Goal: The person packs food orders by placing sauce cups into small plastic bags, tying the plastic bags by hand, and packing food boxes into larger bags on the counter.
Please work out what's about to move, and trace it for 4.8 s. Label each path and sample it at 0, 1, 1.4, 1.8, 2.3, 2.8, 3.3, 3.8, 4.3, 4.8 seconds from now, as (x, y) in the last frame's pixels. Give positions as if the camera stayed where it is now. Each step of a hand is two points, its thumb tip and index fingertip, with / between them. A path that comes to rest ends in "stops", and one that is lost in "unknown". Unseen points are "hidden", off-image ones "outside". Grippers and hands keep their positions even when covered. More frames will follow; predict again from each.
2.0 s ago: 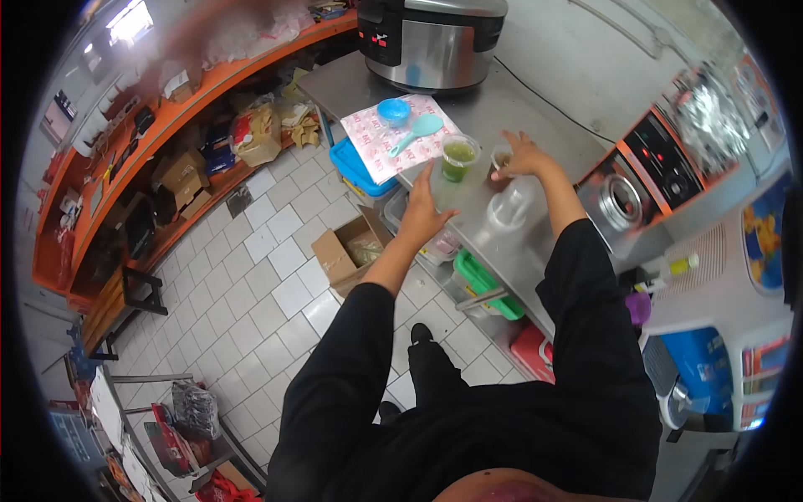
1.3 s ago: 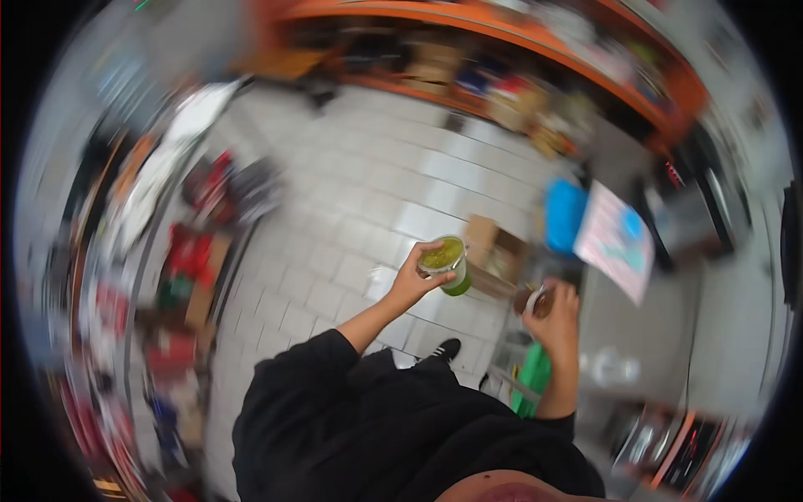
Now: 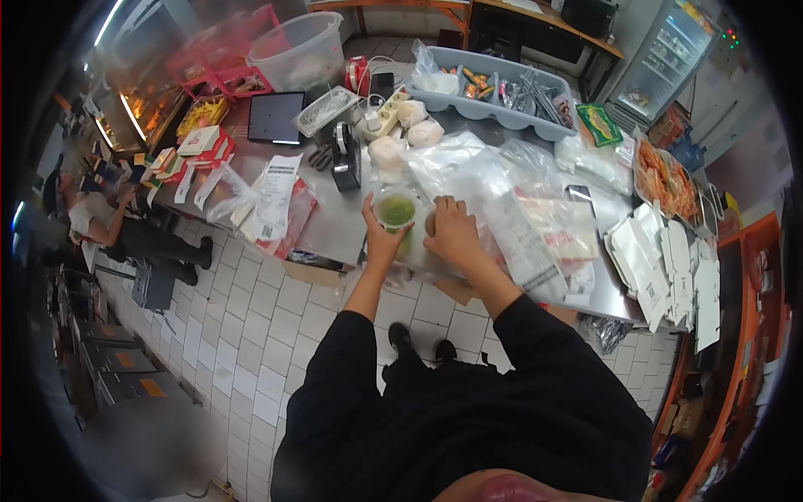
small clear plastic bag: hidden hidden (415, 61) (449, 48) (470, 86) (425, 203) (336, 224) (271, 249) (268, 241) (289, 223)
stack of small plastic bags: (430, 70) (430, 74) (410, 65) (434, 83) (433, 88) (433, 88) (433, 88) hidden hidden hidden
left hand: (415, 225)/(372, 191) (338, 176)/(342, 150) (399, 77)/(384, 50) (418, 94)/(428, 78) (394, 90)/(434, 91) (372, 208)/(378, 199) (330, 245)/(322, 242) (256, 244)/(256, 242) (262, 247)/(260, 223) (289, 221)/(288, 212)
right hand: (428, 244)/(437, 204) (426, 62)/(432, 65) (423, 64)/(423, 56) (464, 32)/(456, 35) (511, 44)/(497, 50) (498, 157)/(488, 167) (320, 252)/(335, 242) (291, 248)/(291, 245) (272, 258)/(277, 261) (306, 234)/(313, 233)

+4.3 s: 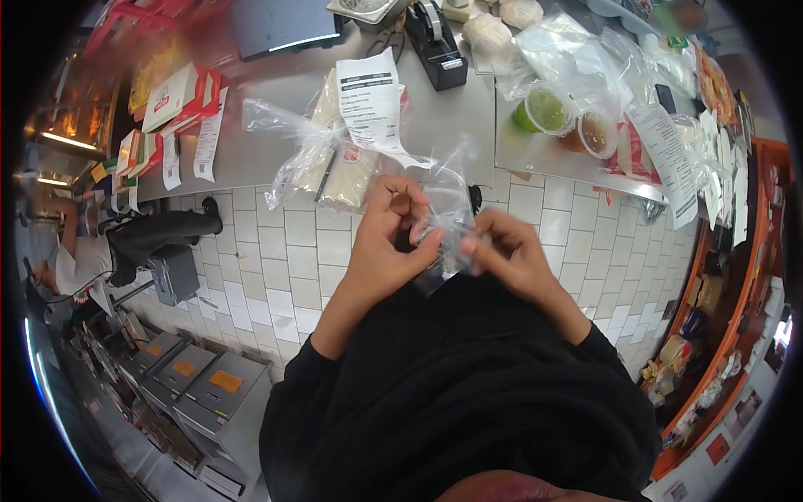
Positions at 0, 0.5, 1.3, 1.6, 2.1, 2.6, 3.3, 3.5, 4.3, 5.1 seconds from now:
cup of green drink: (542, 112) (542, 112) (542, 112) (542, 112) (542, 112) (542, 112) (537, 107) (556, 123) (469, 157) (503, 109)
small clear plastic bag: (447, 220) (465, 177) (526, 181) (545, 171) (530, 153) (535, 175) (475, 158) (482, 170) (471, 158) (518, 101)
left hand: (444, 236)/(423, 195) (465, 175)/(460, 161) (519, 158)/(525, 144) (532, 169)/(534, 154) (476, 122)/(481, 114) (514, 164)/(504, 163) (453, 142)/(446, 131) (458, 130)/(463, 136) (436, 139)/(433, 141) (501, 112)/(484, 91)
right hand: (466, 246)/(467, 245) (501, 191)/(513, 188) (548, 182)/(558, 178) (561, 163)/(568, 165) (578, 139)/(579, 144) (581, 135)/(577, 141) (543, 131)/(538, 77) (571, 155)/(582, 80) (495, 162)/(491, 156) (562, 118)/(561, 91)

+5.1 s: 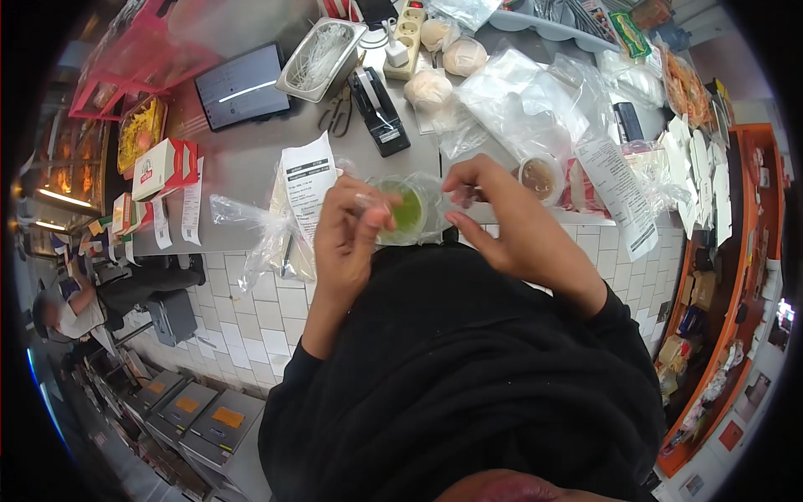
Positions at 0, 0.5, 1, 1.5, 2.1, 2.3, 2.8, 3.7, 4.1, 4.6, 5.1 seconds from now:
cup of green drink: (404, 210) (419, 244) (414, 231) (410, 220) (409, 233) (387, 230) (169, 330) (221, 204) stops
small clear plastic bag: (412, 206) (420, 234) (420, 241) (414, 215) (410, 224) (392, 221) (191, 318) (235, 203) (212, 206) stops
bagged food order with receipt: (301, 203) (301, 203) (301, 203) (301, 203) (301, 203) (301, 203) (300, 239) (320, 215) (294, 219) (282, 219) (281, 209)
left hand: (397, 219)/(380, 202) (423, 224)/(427, 226) (425, 240)/(426, 230) (393, 243)/(395, 236) (407, 211)/(410, 223) (358, 233)/(379, 239) (138, 358)/(140, 328) (234, 231)/(235, 221) (220, 209)/(237, 203) (231, 198)/(248, 197) (239, 222)/(238, 191)
right hand: (458, 211)/(454, 186) (436, 219)/(430, 207) (428, 230)/(422, 206) (446, 178)/(452, 179) (431, 205)/(419, 207) (421, 234)/(398, 218) (250, 307)/(210, 268) (247, 228)/(246, 211) (257, 206)/(263, 191) (244, 203)/(234, 185) (255, 220)/(258, 195)

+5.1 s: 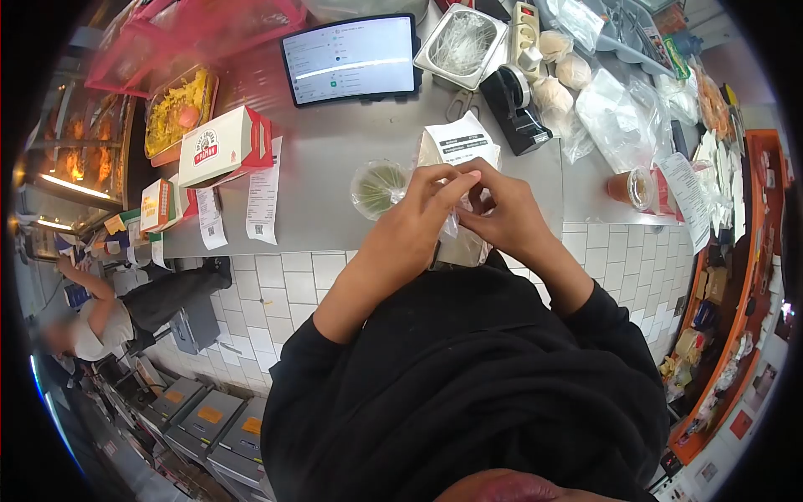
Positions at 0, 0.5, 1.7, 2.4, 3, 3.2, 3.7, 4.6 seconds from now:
cup of green drink: (380, 190) (380, 190) (688, 78) (677, 85) (668, 91) stops
small clear plastic bag: (381, 190) (385, 180) (687, 75) (676, 83) (667, 89) stops
bagged food order with receipt: (458, 201) (455, 198) (698, 112) (687, 119) stops
large clear plastic bag: hidden hidden (661, 111) (671, 79) (400, 155) (270, 286) (200, 252) (200, 252)
left hand: (437, 213)/(469, 174) (418, 210)/(417, 199) (570, 184)/(569, 172) (638, 163)/(634, 154) (353, 210)/(353, 191) (203, 319)/(199, 309) (200, 196)/(183, 164) (226, 181)/(222, 152)
right hand: (452, 212)/(457, 181) (454, 195)/(459, 190) (741, 85)/(740, 89) (680, 69)/(679, 71) (545, 133)/(549, 109) (535, 119)/(542, 121) (545, 159)/(543, 162) (243, 174)/(265, 172)

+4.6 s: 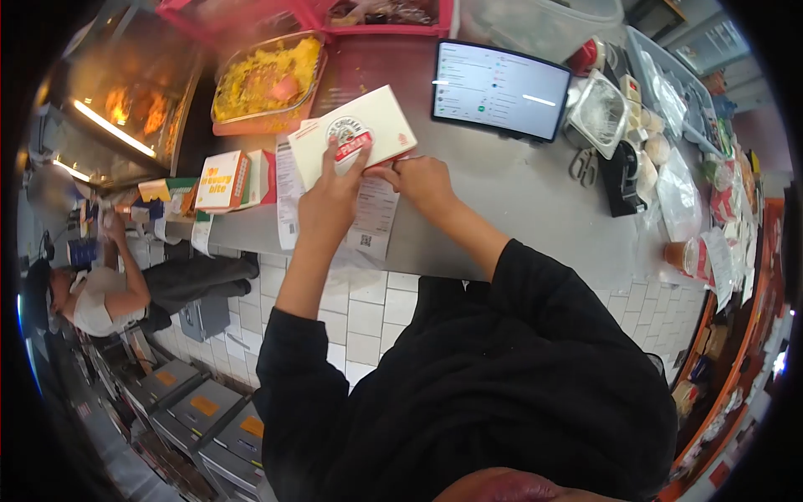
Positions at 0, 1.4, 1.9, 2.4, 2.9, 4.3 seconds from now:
large clear plastic bag: (345, 257) (345, 257) (345, 257) (345, 257) (345, 257) (451, 295)
cream and red chicken box: (354, 137) (534, 206) stops
left hand: (359, 179)/(368, 144) (322, 236)/(314, 209) (352, 178)/(345, 151) (342, 180)/(360, 147) (348, 182)/(363, 154) (343, 347)/(340, 307)
right hand: (375, 176)/(396, 180) (626, 172)/(616, 163) (359, 161)/(356, 172) (366, 162)/(369, 177) (372, 170)/(399, 172) (501, 251)/(499, 249)

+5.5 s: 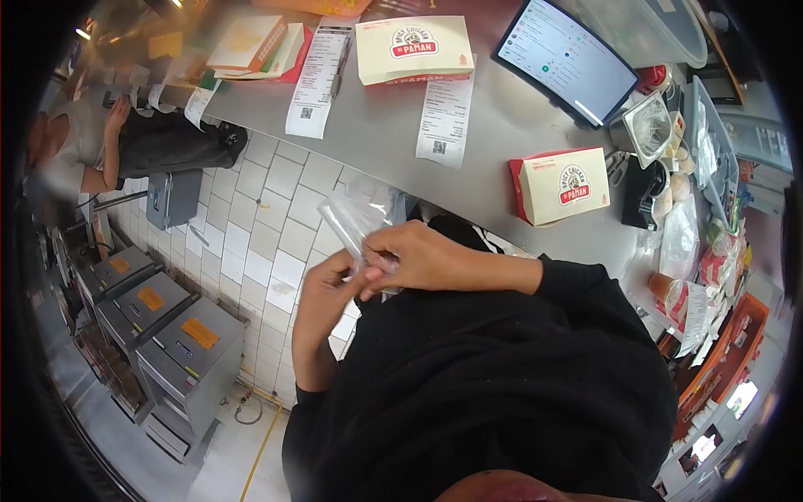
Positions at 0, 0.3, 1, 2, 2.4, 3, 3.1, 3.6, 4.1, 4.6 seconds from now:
large clear plastic bag: (366, 223) (373, 193) (369, 201) (397, 193) (409, 168) (427, 151) (430, 146) (456, 112) (378, 168) (499, 213)
cream and red chicken box: (562, 186) (562, 186) (562, 186) (562, 186) (562, 186) (567, 183) (569, 166) (437, 111) (733, 263) (733, 263)
cream and red chicken box: (414, 49) (414, 49) (414, 49) (427, 183) (452, 150) (478, 129) (478, 129) hidden hidden hidden
left hand: (372, 273)/(370, 265) (250, 232)/(256, 236) (312, 196)/(289, 166) (308, 183)/(316, 148) (276, 127)/(333, 124) (341, 107)/(351, 86) (341, 112)/(355, 90) (300, 92)/(320, 72) (410, 94)/(397, 93) (644, 182)/(624, 186)
right hand: (376, 273)/(383, 259) (438, 137)/(436, 143) (377, 117)/(358, 51) (434, 211)/(365, 159) (455, 164)/(402, 124) (565, 209)/(546, 152) (571, 196)/(573, 130) (452, 198)/(479, 32) (726, 267)/(729, 246) (718, 178)/(719, 185)

